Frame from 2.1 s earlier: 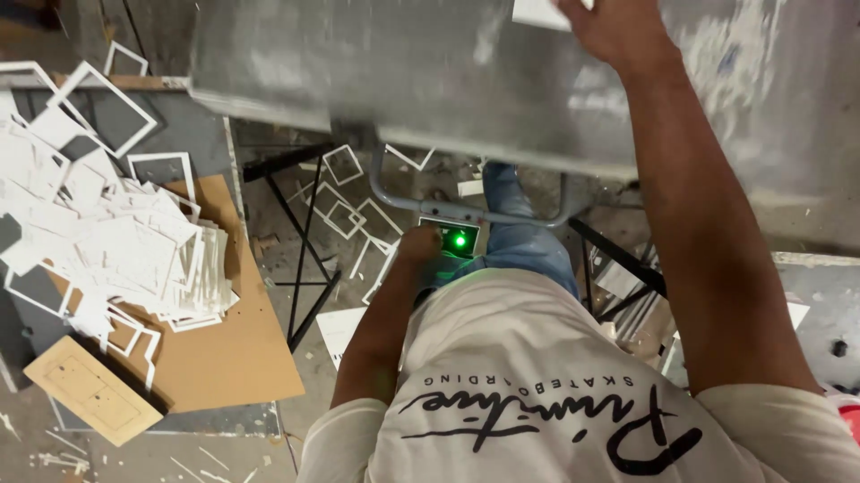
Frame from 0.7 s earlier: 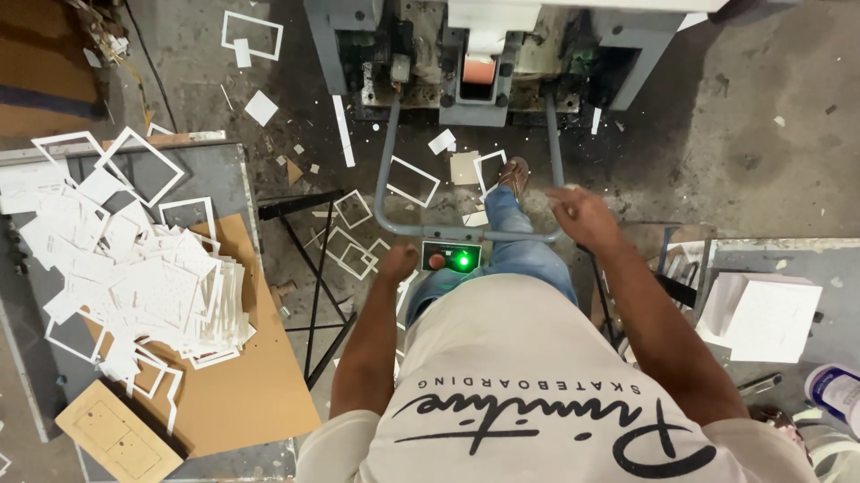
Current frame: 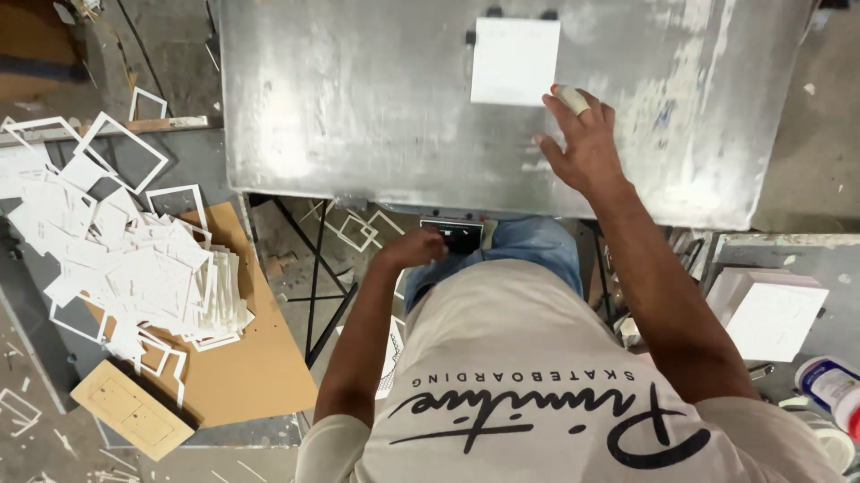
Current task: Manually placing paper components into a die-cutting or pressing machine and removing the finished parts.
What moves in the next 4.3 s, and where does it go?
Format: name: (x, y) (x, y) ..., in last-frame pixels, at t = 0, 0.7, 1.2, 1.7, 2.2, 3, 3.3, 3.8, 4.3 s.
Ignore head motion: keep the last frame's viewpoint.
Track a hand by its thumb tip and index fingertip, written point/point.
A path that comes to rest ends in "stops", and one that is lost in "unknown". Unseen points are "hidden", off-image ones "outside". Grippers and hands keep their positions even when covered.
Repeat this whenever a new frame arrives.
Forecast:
white patterned card sheet: (515, 60) (517, 77) (506, 144) (473, 190) (466, 203) (556, 120) (579, 84) (566, 28) (588, 61)
left hand: (443, 248)/(441, 254) (511, 157)/(505, 108) (487, 239)/(492, 225) (472, 223)/(479, 228) (466, 226)/(470, 226) (522, 164)/(526, 161) (535, 136)/(539, 133) (530, 107)/(537, 104) (540, 131)/(545, 128)
right hand: (541, 138)/(547, 103) (515, 143)/(529, 97) (511, 195)/(519, 159) (490, 225)/(489, 200) (488, 228)/(486, 209) (584, 84)/(590, 70) (695, 40)/(686, 9) (695, 121)/(662, 90) (663, 126)/(643, 118)

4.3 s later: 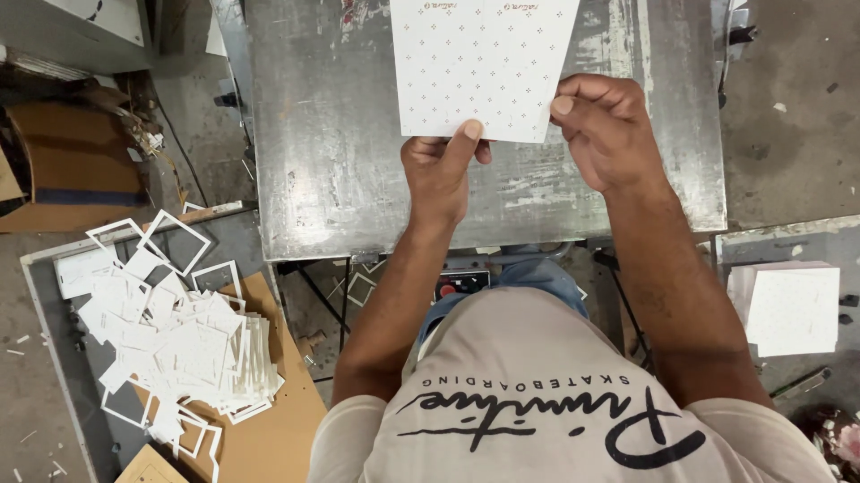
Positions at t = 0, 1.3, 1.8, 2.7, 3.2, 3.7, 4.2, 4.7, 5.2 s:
white patterned card sheet: (481, 60) (491, 56) (525, 73) (500, 122) (495, 116) (552, 64) (554, 62) (548, 67) (555, 66)
left hand: (473, 125)/(476, 122) (485, 121)/(490, 119) (512, 135)/(519, 132) (471, 106)/(468, 99) (470, 89)/(466, 102) (449, 72)/(459, 53) (487, 115)/(501, 105) (485, 117)/(501, 110) (487, 123)/(502, 108)
right hand: (562, 103)/(546, 100) (630, 83)/(574, 55) (524, 119)/(526, 114) (510, 156)/(520, 118) (513, 157)/(511, 134) (556, 111)/(564, 93) (567, 100)/(568, 78) (562, 102)/(553, 77) (568, 110)/(574, 102)

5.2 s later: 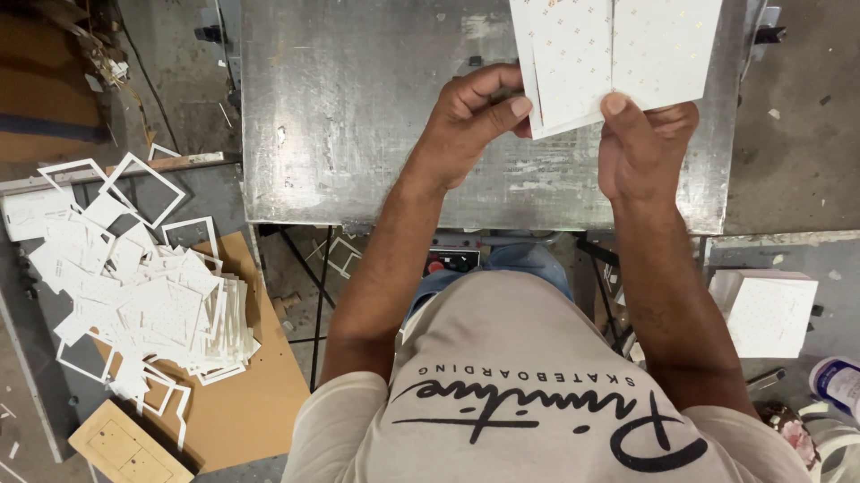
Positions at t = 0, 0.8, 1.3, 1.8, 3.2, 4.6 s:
white patterned card sheet: (613, 47) (587, 63) (576, 59) (500, 101) (464, 142) (320, 201)
left hand: (526, 103)/(543, 87) (493, 70)/(515, 65) (487, 82)/(507, 63) (442, 104)/(438, 81) (427, 127)/(431, 131) (292, 202)/(293, 205)
right hand: (617, 100)/(623, 91) (600, 109)/(607, 90) (586, 106)/(591, 83) (522, 139)/(523, 119) (531, 126)/(516, 124) (523, 151)/(517, 153)

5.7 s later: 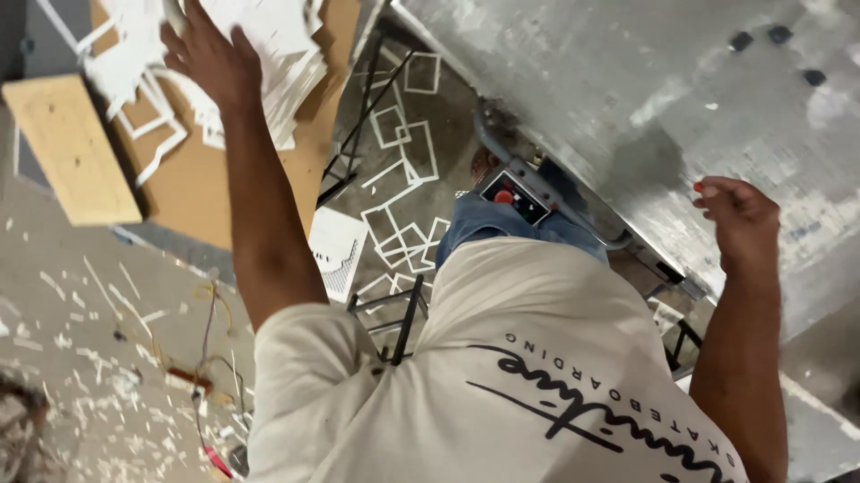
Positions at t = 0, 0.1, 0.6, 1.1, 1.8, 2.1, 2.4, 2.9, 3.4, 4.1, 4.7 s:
left hand: (237, 30)/outside (266, 35)/(220, 1) (570, 141)/(590, 110) (670, 156)/(698, 124) (710, 225)/(724, 216) (668, 355)/(665, 343) (637, 402)/(638, 395) (589, 482)/(590, 477) (570, 470)/(579, 481) outside outside
right hand: (709, 189)/(707, 182) (711, 191)/(709, 183) (690, 252)/(692, 242) (688, 303)/(689, 293) (595, 385)/(593, 380) (508, 395)/(489, 388) (494, 400)/(486, 394) (499, 457)/(490, 447) outside outside outside

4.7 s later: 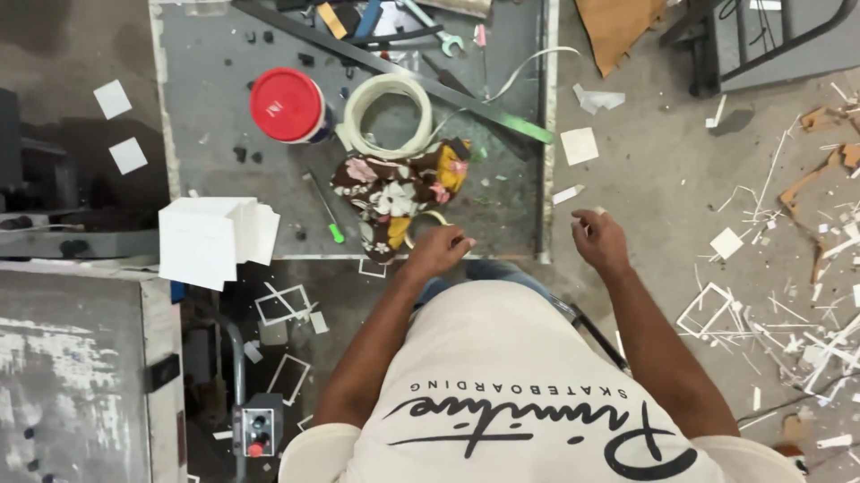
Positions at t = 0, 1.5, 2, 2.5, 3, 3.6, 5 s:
left hand: (471, 244)/(458, 245) (571, 173)/(556, 177) outside outside outside outside outside
right hand: (576, 224)/(576, 215) (749, 98)/(746, 98) outside outside outside outside outside

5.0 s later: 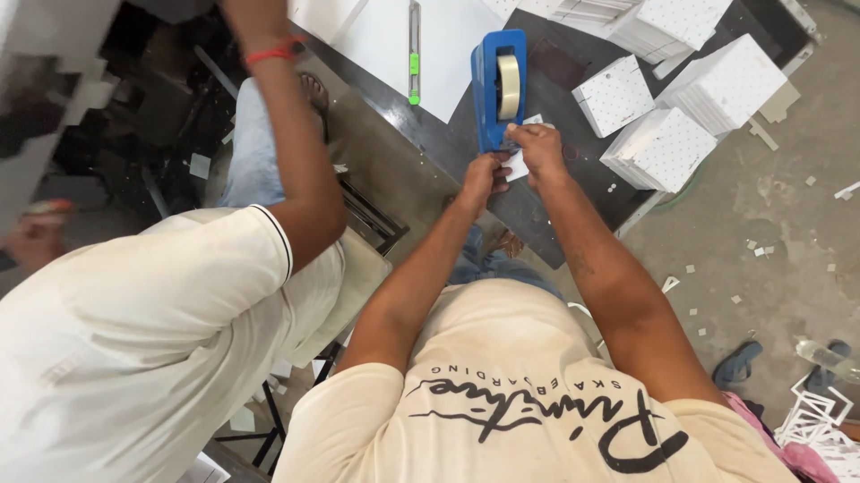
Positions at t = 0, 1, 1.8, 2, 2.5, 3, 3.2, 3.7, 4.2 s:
strip of clear tape: (511, 134) (490, 194) outside outside outside outside outside outside outside
left hand: (496, 160)/(508, 156) (471, 209)/(479, 194) outside outside outside outside outside outside outside
right hand: (510, 128)/(507, 134) (505, 186)/(503, 191) outside outside outside outside outside outside outside

